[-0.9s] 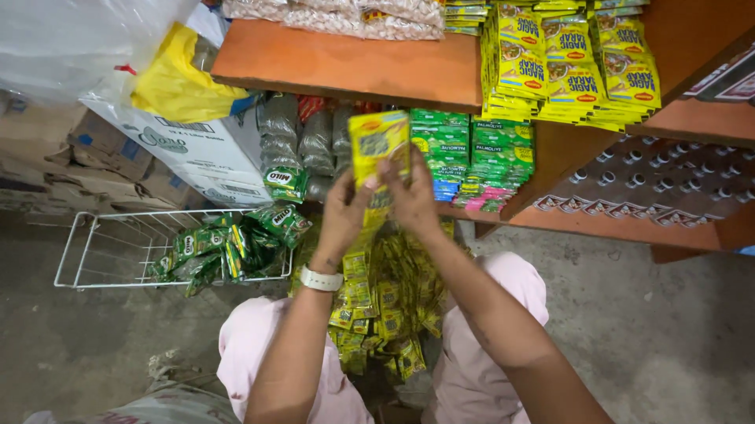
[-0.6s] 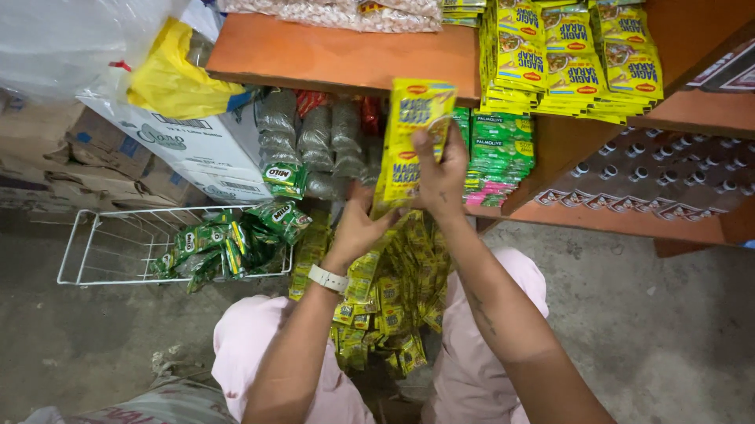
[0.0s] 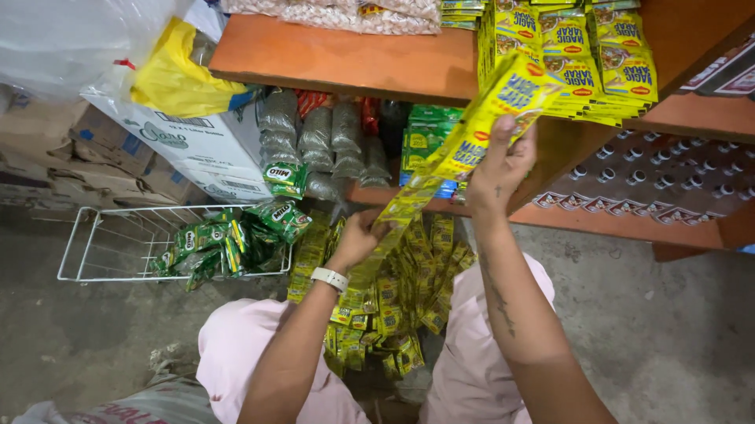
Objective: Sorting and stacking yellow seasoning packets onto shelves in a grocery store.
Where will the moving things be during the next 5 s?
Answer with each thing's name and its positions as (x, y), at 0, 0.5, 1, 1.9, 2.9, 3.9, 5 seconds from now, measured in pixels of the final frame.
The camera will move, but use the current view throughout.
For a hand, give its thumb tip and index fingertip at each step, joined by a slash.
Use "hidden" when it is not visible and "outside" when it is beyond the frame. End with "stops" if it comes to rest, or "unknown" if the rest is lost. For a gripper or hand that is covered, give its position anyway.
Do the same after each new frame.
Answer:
strip of yellow Magic Sarap seasoning packets: (478, 132) (447, 163) (378, 185) (366, 192) (366, 173) (453, 136) (384, 184)
left hand: (392, 223)/(392, 216) (345, 191)/(355, 194) (327, 170)/(344, 161) (355, 174)/(362, 170) (366, 176)/(350, 157) (403, 231)/(404, 218) (332, 179)/(362, 172)
right hand: (507, 119)/(504, 103) (478, 124)/(468, 116) (384, 173)/(382, 159) (367, 183)/(379, 170) (378, 174)/(380, 159) (482, 128)/(460, 131) (405, 161)/(390, 157)

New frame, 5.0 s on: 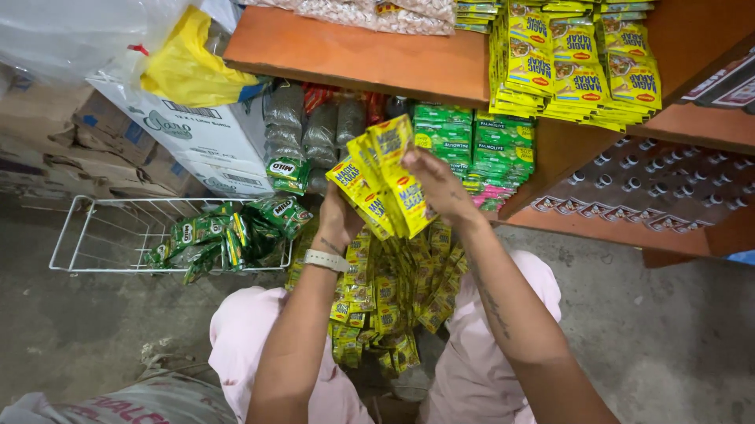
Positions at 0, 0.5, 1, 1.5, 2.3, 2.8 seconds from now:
strip of yellow Magic Sarap seasoning packets: (386, 180) (378, 190) (368, 179) (441, 92) (470, 53) (458, 51)
left hand: (333, 174)/(363, 168) (334, 169)/(368, 161) (354, 164)/(362, 162) (429, 51)/(434, 51) (467, 14)/(461, 39) (467, 15)/(436, 34)
right hand: (409, 156)/(393, 152) (383, 172)/(378, 178) (372, 179)/(381, 167) (431, 151)/(469, 118) (470, 127)/(487, 95) (513, 113)/(531, 78)

